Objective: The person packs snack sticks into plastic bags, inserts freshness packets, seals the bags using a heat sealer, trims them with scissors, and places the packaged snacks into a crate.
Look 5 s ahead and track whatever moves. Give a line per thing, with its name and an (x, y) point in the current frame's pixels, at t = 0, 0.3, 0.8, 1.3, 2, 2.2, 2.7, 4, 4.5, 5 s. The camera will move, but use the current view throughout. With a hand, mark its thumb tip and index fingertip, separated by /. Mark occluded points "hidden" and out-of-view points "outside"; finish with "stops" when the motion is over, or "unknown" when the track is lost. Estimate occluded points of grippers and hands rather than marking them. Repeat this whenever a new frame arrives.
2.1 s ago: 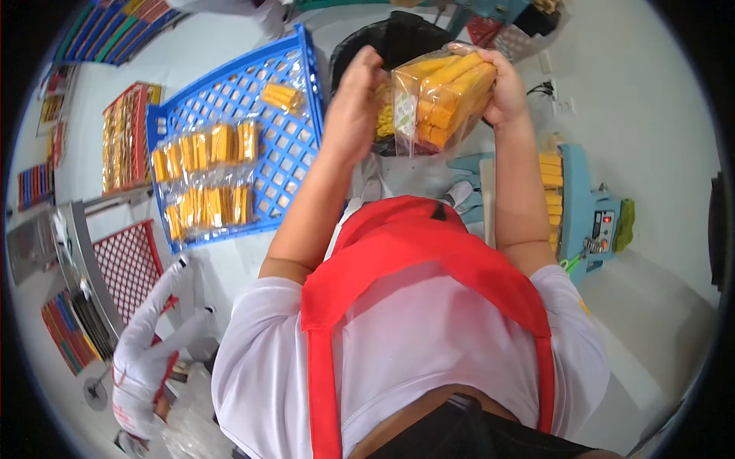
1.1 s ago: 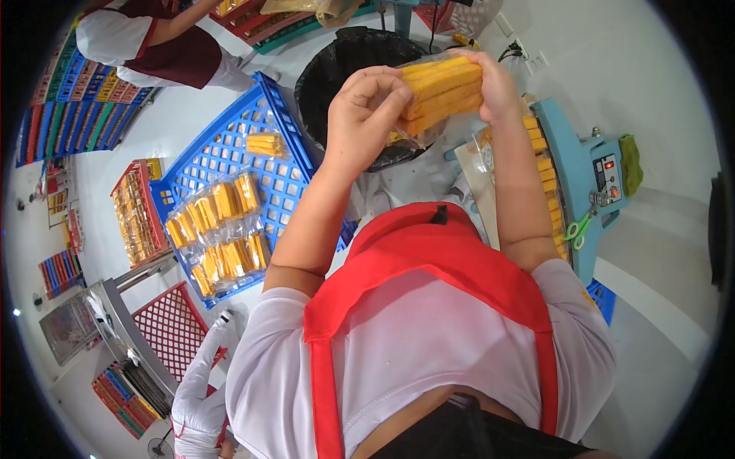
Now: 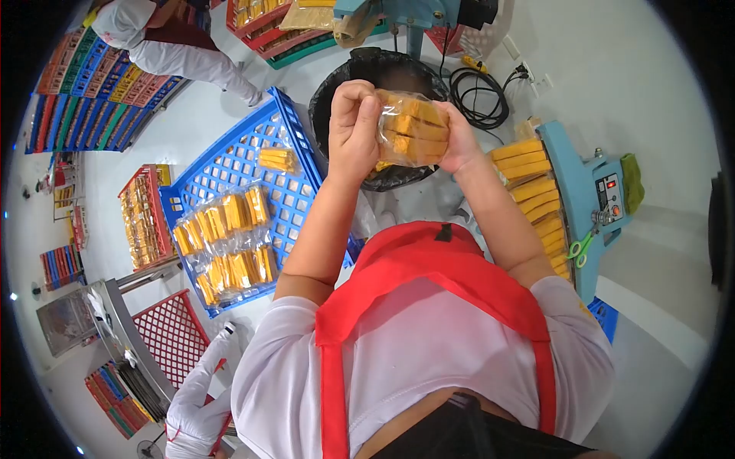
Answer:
clear bag of yellow snack sticks: (412, 129) (404, 146) (397, 156) (387, 154) (402, 114) (418, 85) (409, 77) (367, 138) (313, 205) (302, 247)
left hand: (374, 98)/(371, 96) (377, 127)/(380, 81) (336, 112)/(309, 74) (329, 121)/(322, 56) (325, 150)/(326, 64) (345, 139)/(339, 77) (358, 101)/(328, 65) (350, 128)/(380, 125) (279, 232)/(308, 207) (299, 249)/(298, 243)
right hand: (439, 101)/(413, 106) (424, 121)/(395, 124) (421, 114)/(395, 123) (410, 108)/(389, 122) (439, 95)/(415, 99) (464, 85)/(439, 76) (457, 78)/(431, 69) (393, 68)/(385, 53) (326, 174)/(333, 182) (314, 266)/(320, 271)

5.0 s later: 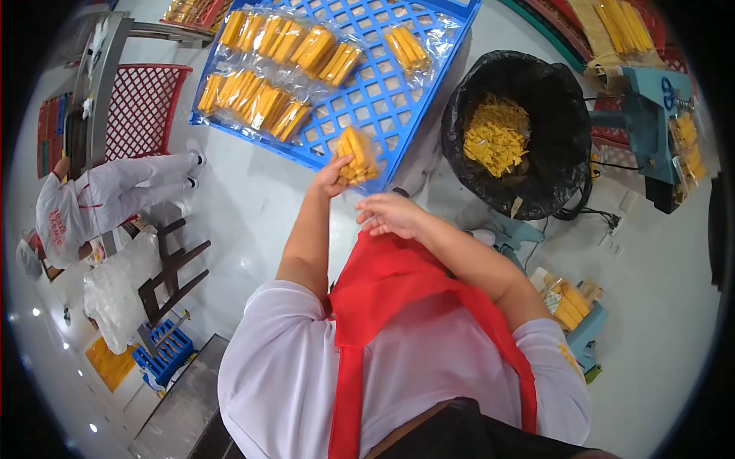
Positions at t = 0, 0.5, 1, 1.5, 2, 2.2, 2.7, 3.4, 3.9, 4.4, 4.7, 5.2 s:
clear bag of yellow snack sticks: (356, 157) (364, 171) (367, 179) stops
clear bag of yellow snack sticks: (408, 48) (408, 48) (408, 48) (411, 43) outside (547, 95) (565, 255) (610, 249) (664, 230) (650, 296) (664, 316) (654, 346)
left hand: (352, 156)/(351, 145) (365, 176)/(353, 158) (409, 90)/(413, 88) (411, 33)/(399, 16) outside (617, 64)/(639, 56) (647, 380)/(653, 381) unknown
right hand: (362, 203)/(359, 208) (449, 204)/(440, 205) (477, 225)/(470, 220) (561, 261)/(559, 241) (640, 261)/(657, 207) (584, 235)/(579, 201) (625, 259)/(595, 220) (619, 320)/(620, 286) (644, 318)/(652, 280) (627, 350)/(637, 322) (623, 374)/(640, 343) (623, 402)/(640, 388)

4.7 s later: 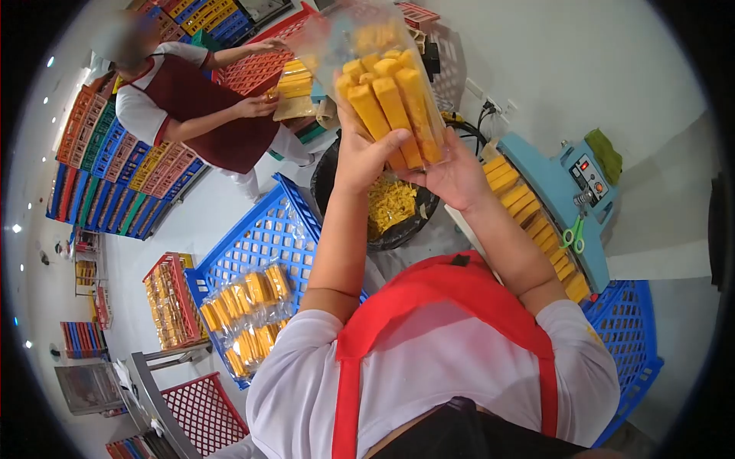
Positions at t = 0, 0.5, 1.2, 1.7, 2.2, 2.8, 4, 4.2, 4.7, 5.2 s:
clear bag of yellow snack sticks: (387, 103) (410, 103) (400, 106) (360, 97) (357, 106) (364, 116) (338, 125) (326, 116) (327, 110) (303, 122)
left hand: (409, 134)/(349, 77) (414, 154)/(395, 88) (340, 148)/(403, 115) (314, 104)/(334, 71) (309, 116)/(332, 80) (317, 122)/(340, 89) (289, 133)/(312, 101) (277, 130)/(295, 98) (280, 124)/(296, 92) (259, 134)/(273, 104)
right hand: (452, 128)/(414, 121) (481, 112)/(477, 92) (463, 63)/(445, 66) (443, 73)/(420, 70) (411, 121)/(404, 107) (402, 124)/(402, 113) (535, 163)/(542, 148) (566, 226)/(583, 218) (572, 230)/(583, 216) (584, 242)/(592, 228)

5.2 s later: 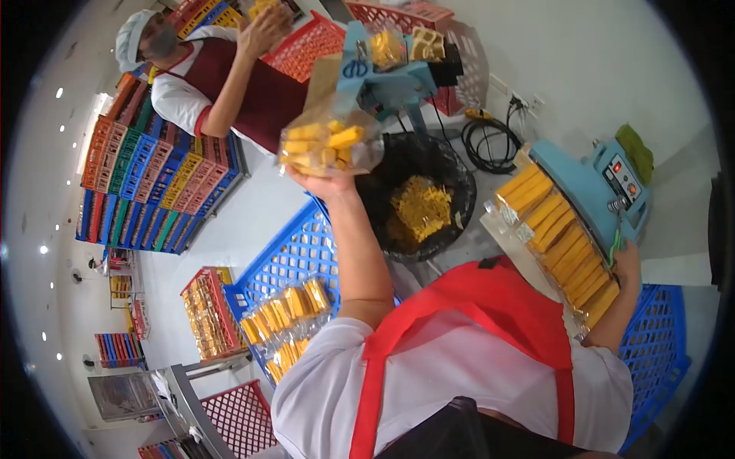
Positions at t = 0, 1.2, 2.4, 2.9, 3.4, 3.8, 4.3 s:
clear bag of yellow snack sticks: (330, 145) (346, 158) (311, 193) (326, 169) (360, 168) (365, 171) (379, 160)
green-handled scissors: (617, 241) (414, 212) (531, 191) (590, 260) (566, 282) (566, 282) hidden
left hand: (284, 165)/(295, 132) (303, 174)/(315, 144) (274, 215)/(279, 183) (279, 191)/(287, 155) (313, 181)/(338, 141) (325, 187)/(353, 145) (337, 183)/(370, 144)
right hand: (618, 250)/(626, 234) (447, 223)/(438, 177) (552, 195)/(544, 167) (597, 267)/(598, 246) (449, 198)/(444, 179) (419, 186)/(417, 169) (439, 167)/(435, 152)

